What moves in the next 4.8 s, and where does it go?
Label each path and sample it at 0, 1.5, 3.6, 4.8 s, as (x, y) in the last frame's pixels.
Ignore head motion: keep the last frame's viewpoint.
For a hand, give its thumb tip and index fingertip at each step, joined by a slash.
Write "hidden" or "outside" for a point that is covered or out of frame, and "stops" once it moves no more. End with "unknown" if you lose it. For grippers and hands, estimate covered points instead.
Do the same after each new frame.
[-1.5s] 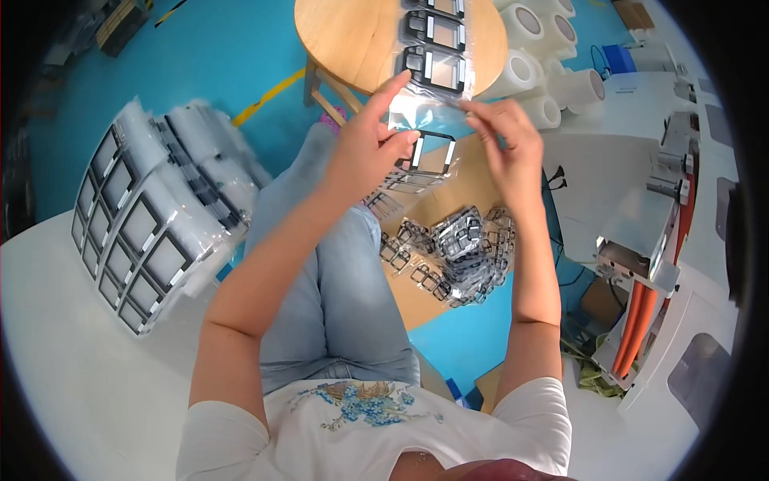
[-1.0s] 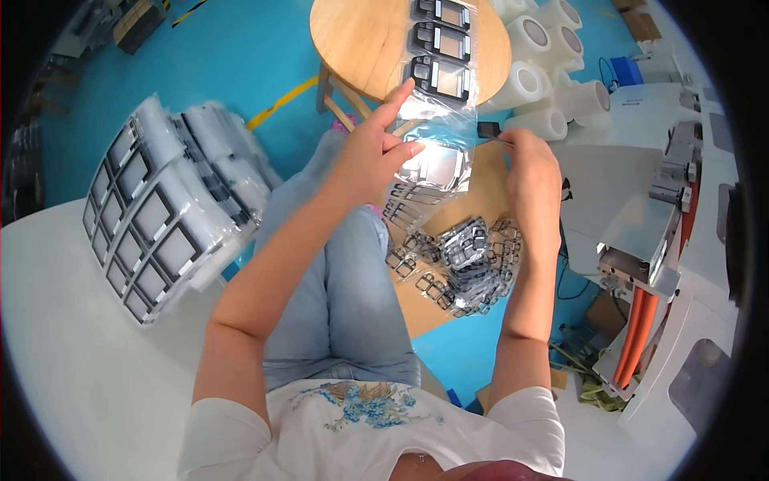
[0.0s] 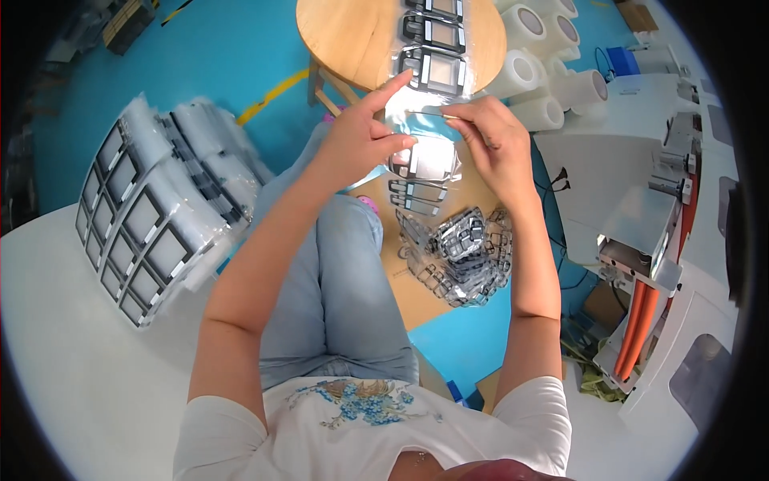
small thin craft knife: (435, 114) (428, 109) hidden (468, 93)

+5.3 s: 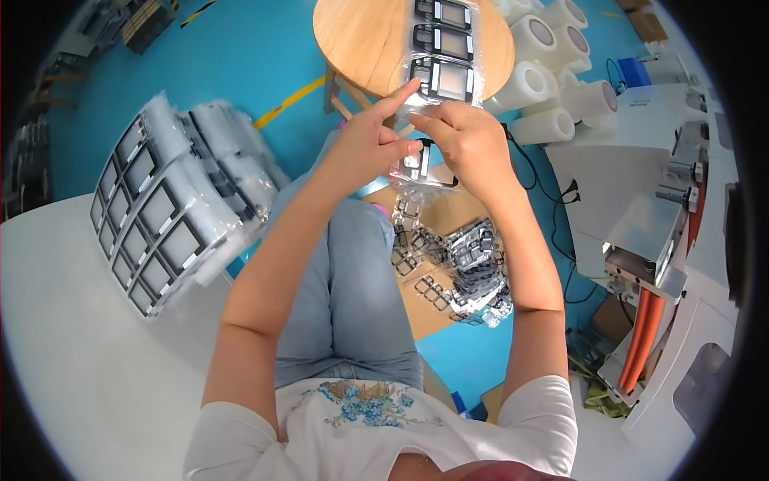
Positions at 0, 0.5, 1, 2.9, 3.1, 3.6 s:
long clear film strip with black frames: (429, 168) (458, 170) (438, 159) (438, 173) stops
small thin craft knife: (408, 119) (542, 163) (503, 36) (419, 116) (483, 132) hidden
left hand: (415, 152)/(410, 88) (420, 199)/(426, 158) (418, 139)/(404, 91) (423, 150)/(410, 89) stops
right hand: (436, 138)/(424, 122) (497, 149)/(505, 144) (496, 48)/(496, 47) (452, 132)/(436, 116) (500, 151)/(488, 130) (446, 136)/(432, 119)

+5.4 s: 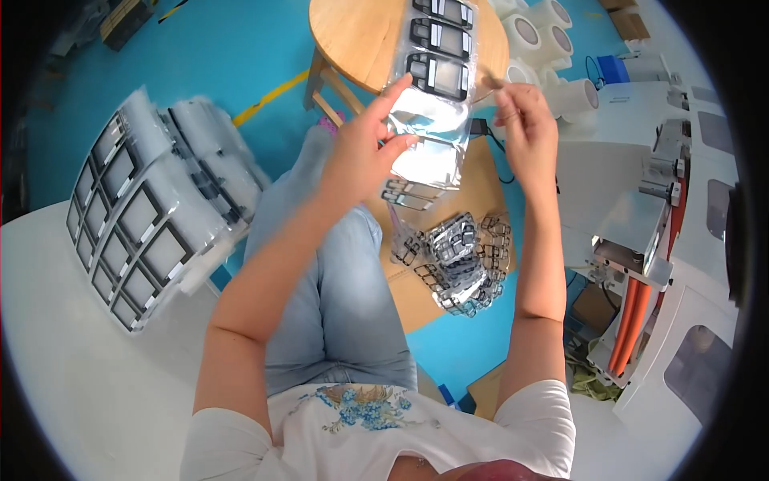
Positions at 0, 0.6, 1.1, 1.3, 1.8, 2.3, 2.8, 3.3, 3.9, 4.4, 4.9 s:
long clear film strip with black frames: (428, 162) (432, 171) (478, 200) (436, 163) (431, 162) (443, 181) (448, 213) (436, 155) (425, 166) (426, 170) (441, 185)
small thin craft knife: (494, 83) (505, 138) (503, 57) (499, 21) (422, 116) (510, 195) hidden hidden (434, 118) (501, 151) hidden
left hand: (414, 141)/(402, 83) (414, 151)/(404, 86) (431, 190)/(433, 176) (420, 139)/(408, 83) (415, 143)/(407, 80) (422, 159)/(414, 103) (421, 98)/(432, 76) (419, 139)/(401, 83) (409, 142)/(402, 79) (409, 146)/(397, 80) (422, 145)/(409, 97)
right hand: (500, 92)/(491, 81) (509, 153)/(514, 143) (546, 21)/(538, 27) (463, 24)/(483, 22) (444, 125)/(439, 111) (482, 198)/(494, 175) unknown

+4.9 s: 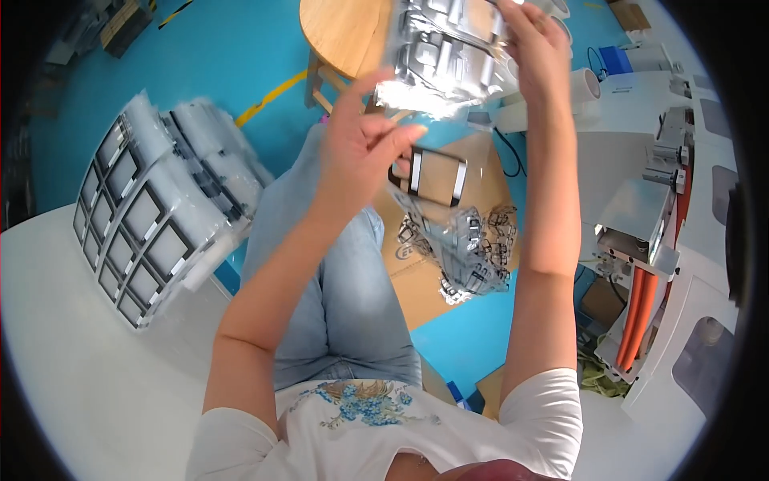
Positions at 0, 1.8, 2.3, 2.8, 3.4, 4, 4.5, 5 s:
long clear film strip with black frames: (437, 174) (592, 318) (581, 253) hidden (552, 190) (425, 148) (419, 153) (424, 160)
small thin craft knife: hidden hidden hidden hidden hidden (508, 26) (429, 109) (504, 134)
left hand: (415, 134)/(401, 88) (541, 313)/(558, 290) unknown

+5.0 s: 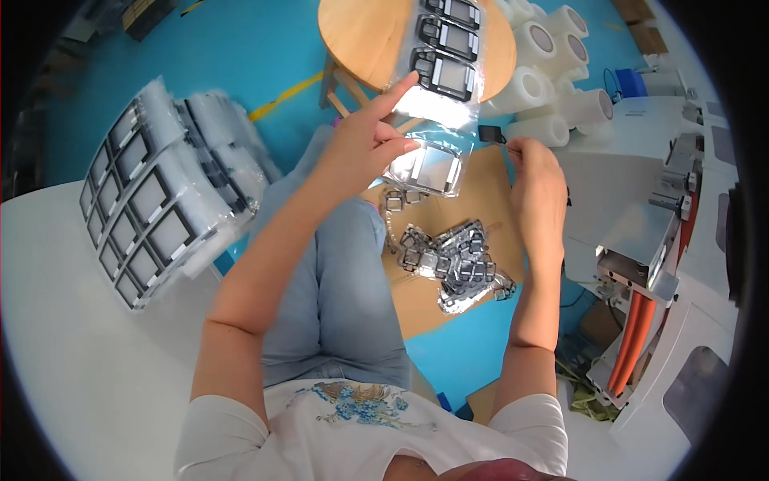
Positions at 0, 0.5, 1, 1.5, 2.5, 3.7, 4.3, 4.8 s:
long clear film strip with black frames: (428, 168) (448, 182) (433, 157) (429, 159) (434, 160) (446, 189) (427, 167) (436, 174)
small thin craft knife: (509, 148) (505, 117) (499, 85) (411, 114) (525, 29) hidden (443, 123) (512, 187)
left hand: (417, 149)/(413, 85) (421, 173)/(425, 154) (410, 141)/(401, 86) (419, 145)/(410, 85) (418, 130)/(405, 79) (419, 182)/(423, 143) (412, 142)/(409, 82) (416, 151)/(415, 91)
right hand: (517, 161)/(518, 145) (574, 31)/(561, 29) (501, 98)/(494, 83) (436, 129)/(422, 112) (498, 22)/(499, 26) (562, 44)/(552, 38) (455, 133)/(450, 118) (478, 195)/(488, 172)

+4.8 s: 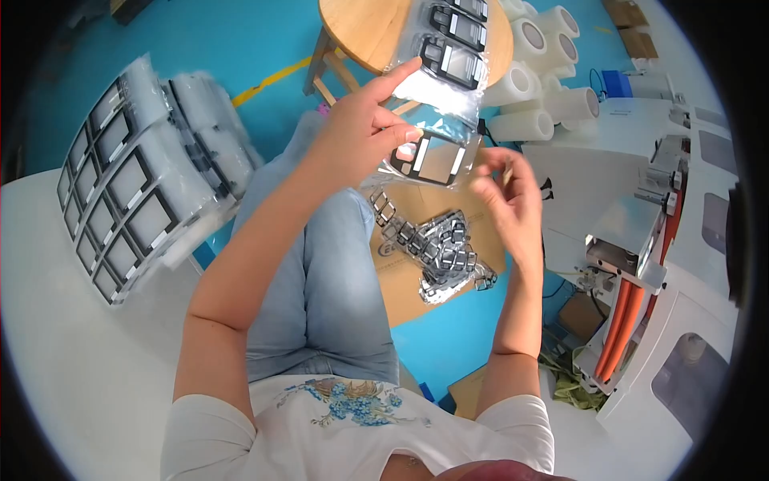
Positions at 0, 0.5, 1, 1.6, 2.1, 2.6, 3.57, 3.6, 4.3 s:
long clear film strip with black frames: (433, 159) (462, 147) (437, 145) (423, 146) (502, 187) (510, 195) (439, 143) (439, 143) (425, 147)
small thin craft knife: (507, 176) (504, 130) (497, 86) (546, 148) (589, 229) hidden hidden hidden (434, 103)
left hand: (414, 135)/(415, 76) (426, 129)/(421, 96) (414, 119)/(412, 65) (412, 127)/(415, 66) (473, 199)/(478, 135) (524, 99)/(537, 67) (416, 124)/(403, 70) (418, 125)/(406, 70) (416, 131)/(417, 68)
right hand: (473, 181)/(483, 160) (516, 9)/(513, 19) (502, 102)/(494, 88) (462, 128)/(452, 111) (541, 197)/(544, 200) unknown

